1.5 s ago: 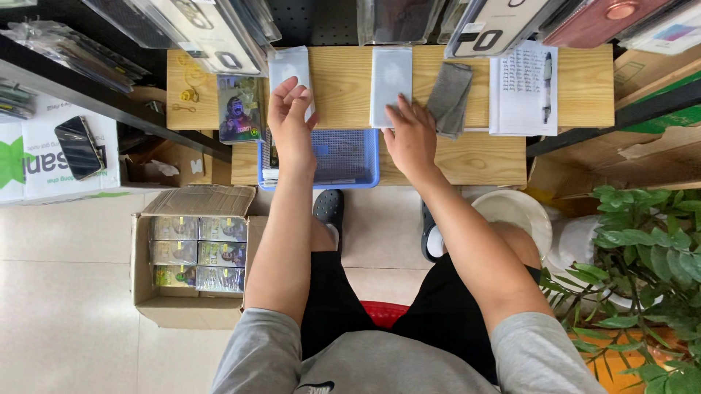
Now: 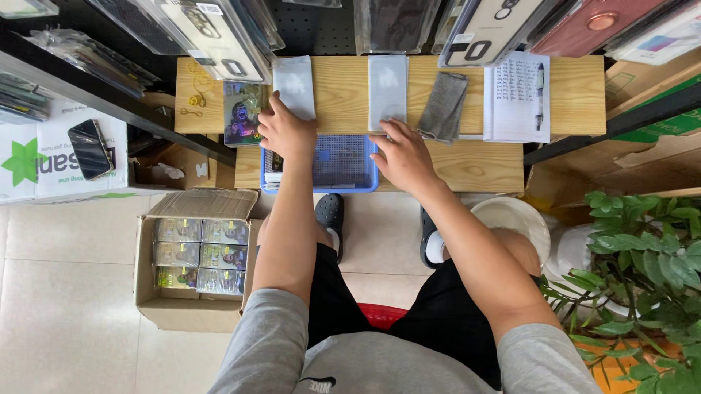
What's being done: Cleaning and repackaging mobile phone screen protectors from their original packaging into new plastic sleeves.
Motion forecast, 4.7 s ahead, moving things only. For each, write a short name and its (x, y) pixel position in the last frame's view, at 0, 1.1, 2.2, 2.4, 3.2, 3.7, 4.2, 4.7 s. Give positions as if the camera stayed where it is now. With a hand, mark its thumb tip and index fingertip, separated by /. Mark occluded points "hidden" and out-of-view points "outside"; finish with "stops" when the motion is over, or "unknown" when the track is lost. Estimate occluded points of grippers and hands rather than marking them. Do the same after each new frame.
white translucent sleeve: (388, 91) (356, 108) (363, 135) (358, 132) (405, 171) (412, 185) (411, 200) (401, 200)
black screen protector with gorilla print: hidden hidden (361, 77) (354, 73) (435, 127) (451, 130) (497, 123) (455, 140)
left hand: (310, 127)/(278, 99) (339, 128)/(333, 116) (342, 97)/(397, 115) (320, 99)/(389, 105) (421, 140)/(439, 152) (426, 146)/(451, 161) (421, 171)/(452, 185) (415, 149)/(448, 162)
right hand: (373, 156)/(369, 139) (364, 144)/(360, 143) (367, 176)/(367, 172) (367, 179)/(368, 180) (452, 125)/(442, 121) (475, 113)/(454, 99) (576, 86)/(534, 69) (523, 87)/(477, 83)

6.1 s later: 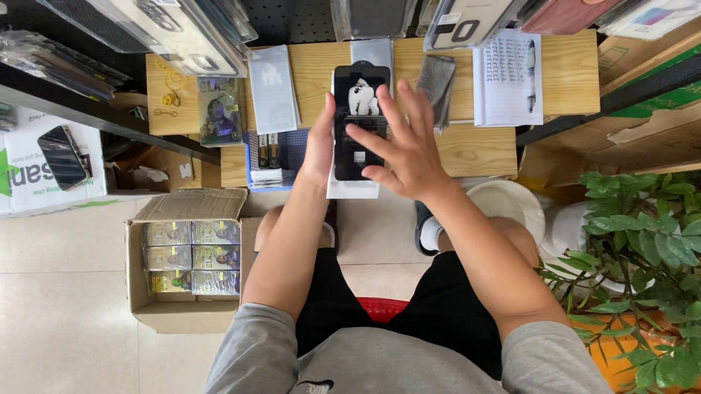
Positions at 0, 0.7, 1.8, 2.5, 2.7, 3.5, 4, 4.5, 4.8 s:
white translucent sleeve: (350, 188) (342, 191) (355, 200) (350, 179) (338, 168) (330, 160) (335, 154) (340, 151) (338, 146)
black screen protector with gorilla print: (360, 120) (361, 125) (379, 138) (350, 115) (330, 103) (315, 99) (316, 99) (330, 100) (323, 99)
left hand: (333, 85)/(379, 93) (329, 84)/(392, 97) (356, 108)/(401, 114) (324, 92)/(359, 89) (300, 84)/(342, 80) (278, 78)/(320, 51) (277, 77)/(297, 57) (285, 79)/(306, 61) (281, 79)/(305, 66)
right hand: (367, 174)/(346, 127) (357, 195)/(333, 156) (408, 133)/(408, 77) (391, 151)/(373, 102) (377, 166)/(358, 121) (378, 177)/(353, 138) (378, 176)/(357, 132) (364, 181)/(346, 137) (370, 175)/(358, 129)

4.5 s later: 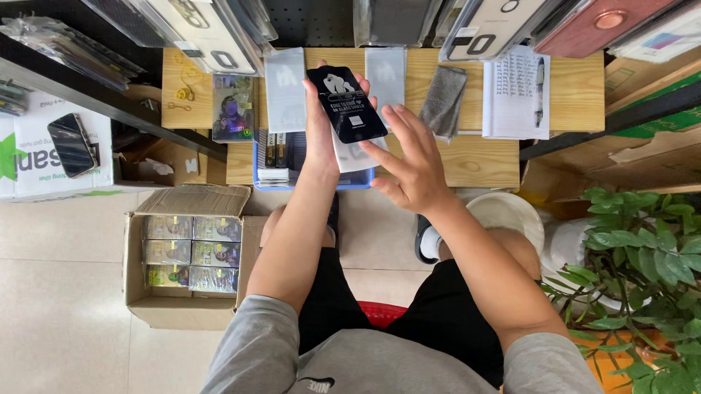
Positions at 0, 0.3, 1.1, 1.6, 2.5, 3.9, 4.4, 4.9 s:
white translucent sleeve: (353, 154) (352, 149) (354, 156) (358, 136) (393, 139) (389, 150) (420, 209) (410, 217)
black screen protector with gorilla print: (346, 104) (339, 103) (352, 106) (365, 108) (403, 151) (438, 130) (418, 150) (420, 153)
left hand: (305, 80)/(326, 64) (301, 81)/(325, 69) (312, 82)/(331, 67) (351, 91)/(346, 65) (429, 154)/(406, 81) (387, 120)/(403, 125) (397, 118)/(430, 137) (396, 121)/(437, 133)
right hand: (378, 183)/(362, 140) (384, 178)/(374, 133) (377, 189)/(363, 145) (383, 186)/(362, 148) (412, 130)/(417, 89) (491, 95)/(468, 65) (465, 106)/(440, 82) (459, 98)/(425, 78)

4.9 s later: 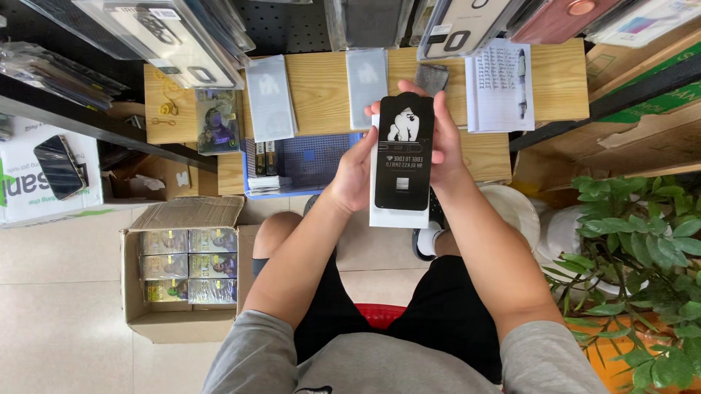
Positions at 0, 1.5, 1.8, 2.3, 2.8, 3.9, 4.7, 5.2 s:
white translucent sleeve: (398, 217) (326, 99) (367, 114) (400, 88) (369, 83) (332, 94) (326, 102) (356, 108)
black screen protector with gorilla print: (403, 152) (357, 129) (383, 148) (379, 169) (370, 145) (364, 130) (359, 131) (374, 144)
gray cleaning cloth: (432, 80) (424, 111) (395, 107) (389, 113) (383, 125) (398, 132) (387, 131) (391, 114)
left hand: (377, 122)/(419, 131) (328, 105)/(383, 102) (379, 120)/(398, 121) (369, 119)/(389, 118) (362, 118)/(379, 115) (340, 115)/(370, 103) (346, 115)/(358, 103) (372, 119)/(368, 113)
right hand: (437, 95)/(402, 77) (431, 117)/(438, 98) (412, 111)/(423, 99) (383, 128)/(370, 114) (373, 143)/(360, 125) (397, 115)/(414, 125) (381, 119)/(400, 121) (393, 104)/(407, 106)

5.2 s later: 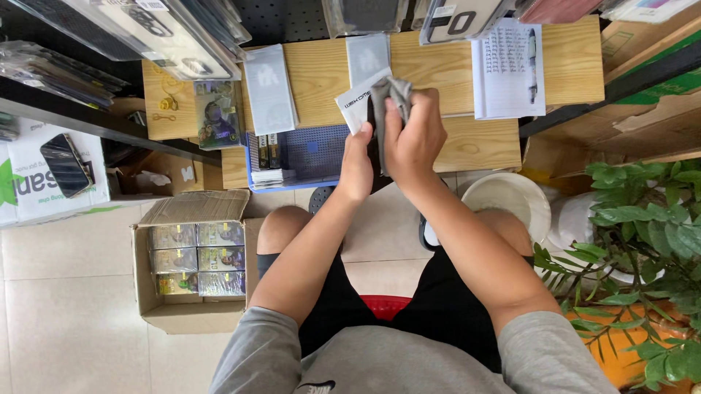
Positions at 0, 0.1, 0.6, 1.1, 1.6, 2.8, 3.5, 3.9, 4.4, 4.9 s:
white translucent sleeve: (357, 101) (356, 101) (329, 83) (351, 99) (275, 51) (308, 68) (362, 98) (295, 59) (268, 70) (305, 74)
black screen protector with gorilla print: (377, 137) (378, 141) (360, 109) (378, 91) (315, 104) (339, 104) (378, 152) (331, 94) (315, 105) (343, 113)
gray cleaning cloth: (391, 109) (386, 113) (358, 137) (374, 118) (352, 169) (355, 143) (380, 93) (352, 144) (399, 138) (378, 133)
left hand: (374, 111)/(371, 105) (368, 112)/(369, 104) (334, 102)/(373, 95) (363, 118)/(384, 111) (269, 86)/(323, 64) (311, 92)/(358, 87) (368, 110)/(387, 93) (300, 84)/(351, 71) (271, 83)/(328, 60) (305, 97)/(361, 76)
right hand: (395, 96)/(411, 97) (384, 101)/(401, 104) (356, 134)/(373, 138) (376, 112)/(390, 121) (360, 161)/(367, 164) (346, 165)/(327, 162) (392, 107)/(384, 83) (340, 163)/(327, 151) (416, 124)/(413, 115) (377, 119)/(391, 114)

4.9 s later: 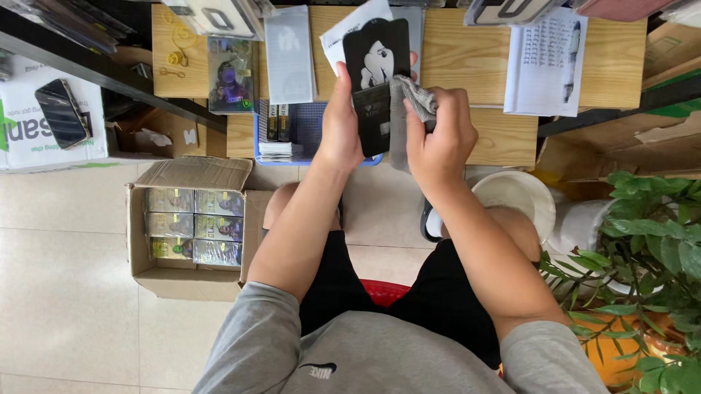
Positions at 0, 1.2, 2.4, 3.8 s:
white translucent sleeve: (340, 38) (336, 39) (404, 76) (341, 20)
black screen protector with gorilla print: (376, 88) (375, 83) (415, 124) (370, 85)
gray cleaning cloth: (410, 114) (397, 112) (441, 81) (470, 94)
left hand: (337, 64)/(399, 49) (340, 66)/(390, 46) (408, 94)/(430, 74) (330, 54)/(395, 42)
right hand: (410, 98)/(426, 95) (411, 98)/(418, 94) (444, 71)/(454, 64) (487, 80)/(489, 67)

